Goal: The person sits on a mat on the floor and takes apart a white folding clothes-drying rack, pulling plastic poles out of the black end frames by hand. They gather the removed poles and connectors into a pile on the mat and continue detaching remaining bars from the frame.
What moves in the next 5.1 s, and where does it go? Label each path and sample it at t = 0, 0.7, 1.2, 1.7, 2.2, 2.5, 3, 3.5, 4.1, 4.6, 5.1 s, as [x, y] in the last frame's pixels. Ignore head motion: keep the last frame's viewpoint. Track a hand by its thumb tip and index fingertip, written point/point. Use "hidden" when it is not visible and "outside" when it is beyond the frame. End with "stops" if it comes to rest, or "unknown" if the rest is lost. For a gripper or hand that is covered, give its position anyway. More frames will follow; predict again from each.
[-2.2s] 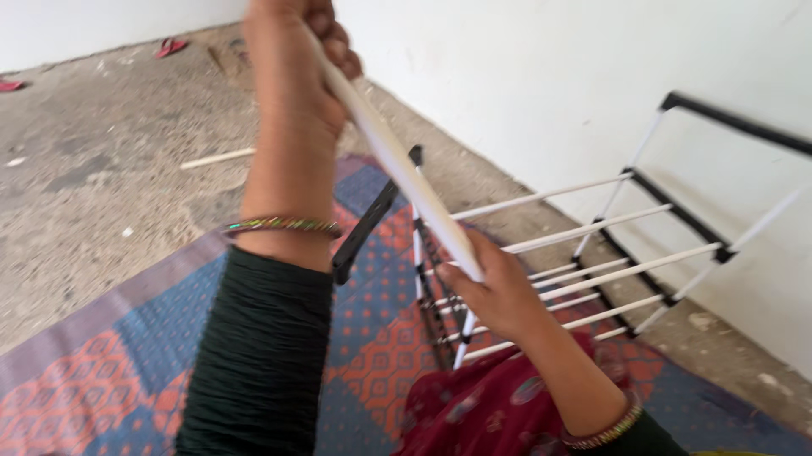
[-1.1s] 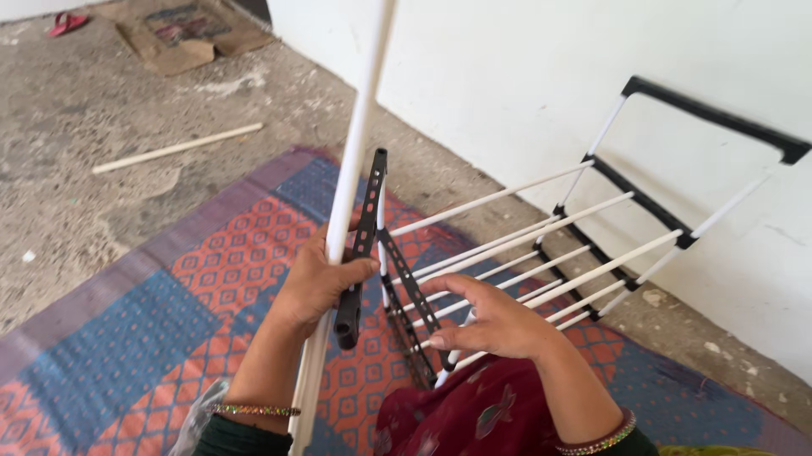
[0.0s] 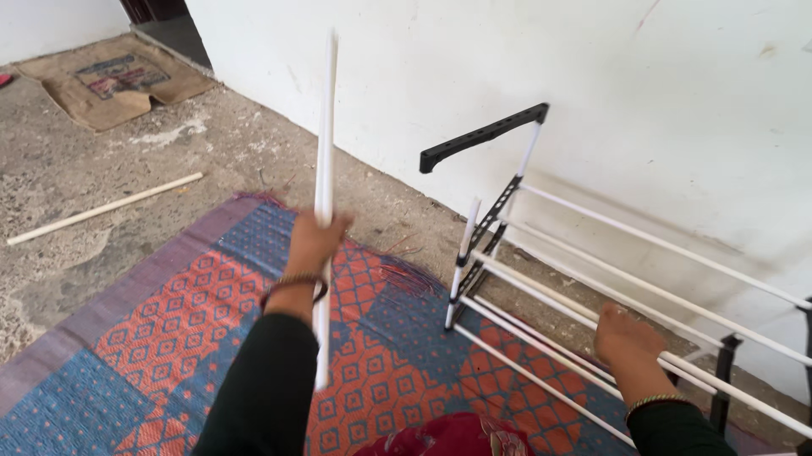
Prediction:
white and black tiered rack: [622, 310] [597, 297] [597, 297] [597, 297] [610, 339] [604, 362] [577, 364] [577, 350] [586, 363] [611, 345] [629, 354]
bunch of long white rods: [325, 215] [349, 329] [364, 320] [385, 326] [421, 337] stops
black plastic handle bar: [482, 134] [482, 134] [482, 134] [482, 134] [482, 134] [375, 244] [446, 238] [446, 260] [435, 290] [409, 247] [423, 323]
short white tube: [468, 228] [468, 228] [468, 228] [468, 228] [461, 276] [486, 291] stops
short white tube: [529, 148] [529, 148] [529, 148] [529, 148] [529, 148] [508, 178] [471, 230] hidden hidden [525, 179] [525, 179]
left hand: [349, 216]/[343, 223] [363, 344]/[346, 328] [401, 353]/[370, 318] [475, 255]/[440, 215] [465, 302]/[445, 278] [507, 202]/[506, 169] [479, 195]/[474, 219] [474, 189]/[479, 220] [490, 178]/[491, 223] [424, 141]/[408, 114] [429, 239]/[414, 226]
right hand: [608, 325]/[609, 313] [422, 348]/[418, 310] [439, 328]/[438, 294] [529, 303]/[537, 268] [533, 341]/[537, 339] [513, 405]/[505, 394] [459, 250]/[481, 218] [447, 215]/[451, 205] [459, 212]/[458, 210] [505, 215]/[518, 213] [511, 303]/[507, 303]

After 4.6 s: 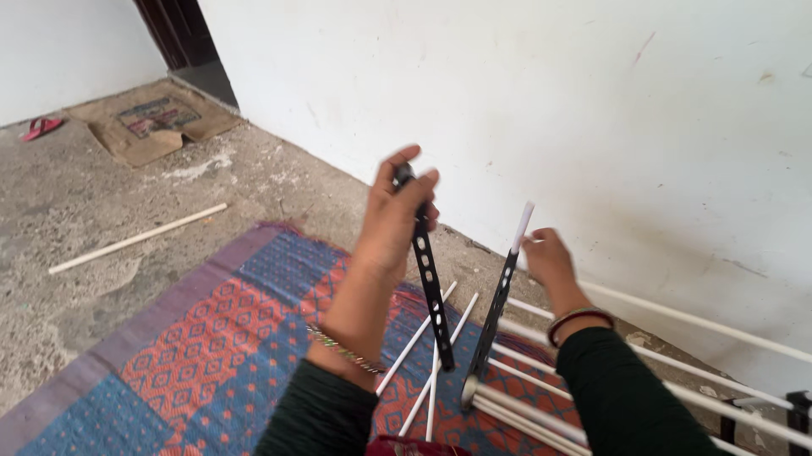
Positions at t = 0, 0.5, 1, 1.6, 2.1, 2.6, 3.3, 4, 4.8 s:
white and black tiered rack: [634, 374] [652, 382] [646, 375] [646, 375] [646, 375] [646, 375] [646, 375] [646, 414] [657, 422]
black plastic handle bar: [426, 272] [441, 350] [455, 350] [406, 341] [383, 337] stops
left hand: [435, 172]/[421, 150] [444, 263]/[430, 252] [424, 265]/[414, 263] [415, 273]/[372, 270] [485, 265]/[465, 243] [574, 310]/[580, 259] outside outside outside
right hand: [519, 242]/[532, 240] [528, 328]/[525, 329] [470, 391]/[471, 383] [405, 353]/[425, 344] [541, 361]/[532, 352] outside outside outside outside

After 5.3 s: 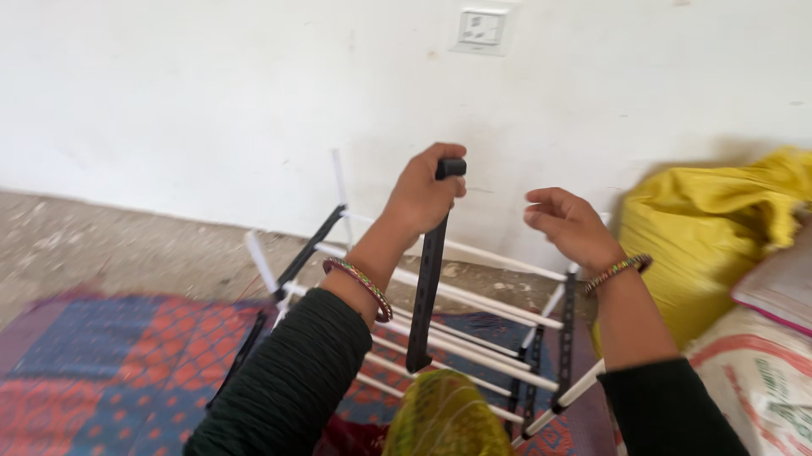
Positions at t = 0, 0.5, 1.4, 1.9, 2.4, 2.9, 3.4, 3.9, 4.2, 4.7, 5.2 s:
black plastic handle bar: [239, 358] [239, 358] [239, 358] [228, 354] [235, 380] [214, 383] [203, 390] [206, 389] [205, 385] [200, 370] [202, 364]
black plastic handle bar: [430, 266] [194, 346] [230, 345] [223, 352] [226, 370] [223, 367] [218, 365] [210, 370] [209, 368] [206, 359] [200, 359]
left hand: [462, 183]/[465, 154] [153, 256]/[123, 225] [231, 393]/[233, 381] [215, 397]/[209, 388] [231, 394]/[245, 400] [208, 397]/[216, 401] [195, 400]/[206, 403] [198, 399]/[211, 400] [197, 395]/[207, 397] [201, 388]/[197, 388] [214, 397]/[190, 387]
right hand: [531, 218]/[531, 201] [214, 376]/[218, 352] [225, 371]/[236, 367] [256, 378]/[265, 369] [241, 386]/[249, 387] [234, 400]/[235, 400] [232, 392]/[233, 389] [230, 396]/[229, 394] [229, 394]/[227, 391] [224, 394]/[220, 390] [219, 400]/[218, 400]

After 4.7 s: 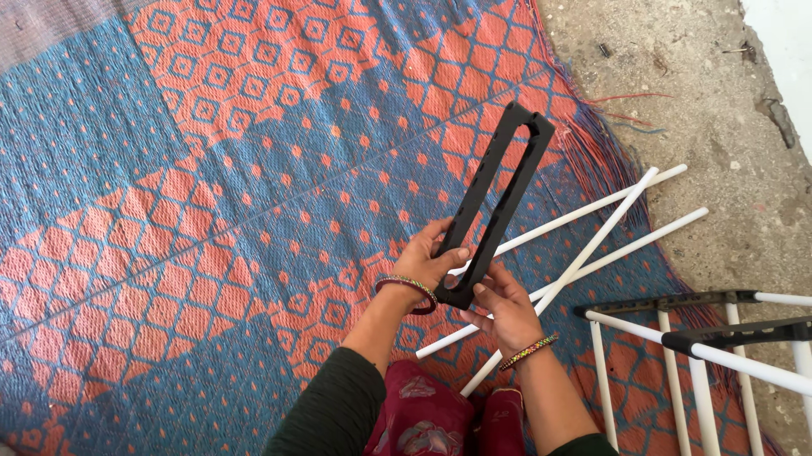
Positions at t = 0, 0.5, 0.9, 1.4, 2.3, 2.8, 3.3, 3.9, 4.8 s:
black plastic handle bar: [477, 193] [488, 193] [487, 195] [459, 179] [429, 171] [436, 161] [438, 178] [445, 173] [446, 183]
black plastic handle bar: [505, 213] [505, 213] [498, 210] [463, 184] [452, 188] stops
left hand: [468, 254]/[457, 222] [469, 289]/[456, 224] [454, 285]/[449, 220] [390, 219]/[411, 187] [372, 227]/[370, 202] [345, 212]/[362, 206] [356, 227]/[367, 217] [364, 223]/[376, 214] [368, 222]/[374, 214]
right hand: [477, 284]/[473, 259] [466, 286]/[460, 266] [459, 294]/[457, 261] [492, 288]/[502, 256] [493, 285]/[501, 253] [495, 284]/[501, 252] [492, 282]/[498, 252] [489, 277]/[496, 247] [490, 274]/[496, 244]

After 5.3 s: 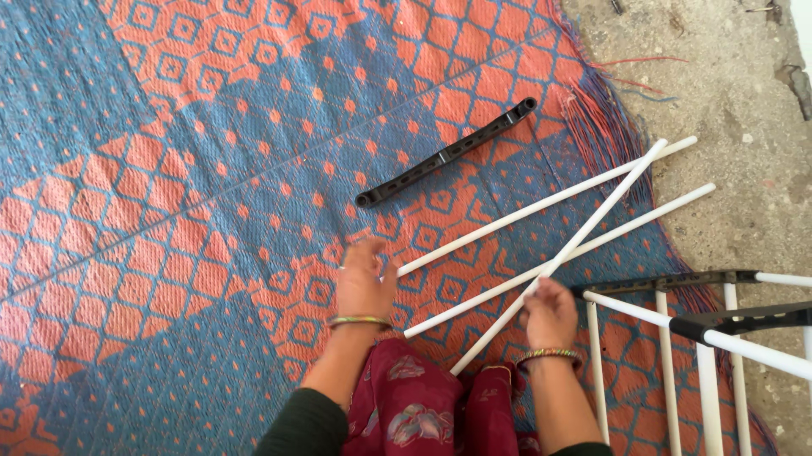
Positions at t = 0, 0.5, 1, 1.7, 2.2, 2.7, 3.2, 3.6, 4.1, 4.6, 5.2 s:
white and black tiered rack: [717, 357] [717, 357] [717, 357] [717, 357] [717, 357] [717, 357] [765, 411] [764, 408] outside outside outside
bunch of long white rods: [556, 253] [549, 220] [527, 225] [464, 188] [488, 425] stops
left hand: [392, 263]/[380, 241] [444, 301]/[427, 258] [432, 265]/[430, 253] [364, 254]/[363, 230] [471, 443]/[468, 353] outside outside outside outside outside outside
right hand: [526, 297]/[534, 281] [488, 285]/[495, 262] [483, 286]/[499, 263] [495, 289]/[512, 259] outside outside outside outside outside unknown

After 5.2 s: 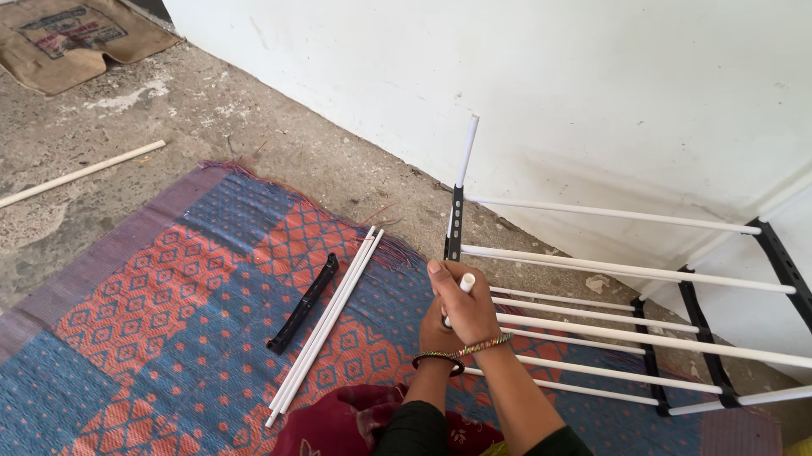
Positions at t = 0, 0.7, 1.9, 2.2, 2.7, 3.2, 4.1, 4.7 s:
white and black tiered rack: [609, 304] [612, 308] [596, 336] [597, 336] [600, 342] [601, 337] [602, 348] [607, 346]
short white tube: [459, 298] [539, 290] [494, 242] [493, 250] [494, 253] [505, 249] [503, 281] [633, 287]
short white tube: [467, 151] [467, 151] [470, 230] [476, 241] [478, 244] [486, 241] [487, 270] [641, 269]
left hand: [476, 311]/[459, 295] [452, 334]/[448, 311] [468, 266]/[454, 234] [471, 273]/[465, 242] [474, 271]/[468, 250] [480, 281]/[469, 251] [485, 275]/[471, 256] [462, 274]/[452, 245]
right hand: [436, 267]/[445, 299] [519, 262]/[514, 259] [462, 239]/[458, 210] [449, 239]/[455, 258] [451, 231]/[457, 259] [462, 224]/[465, 253] [460, 252]/[468, 278] [658, 215]/[646, 250]

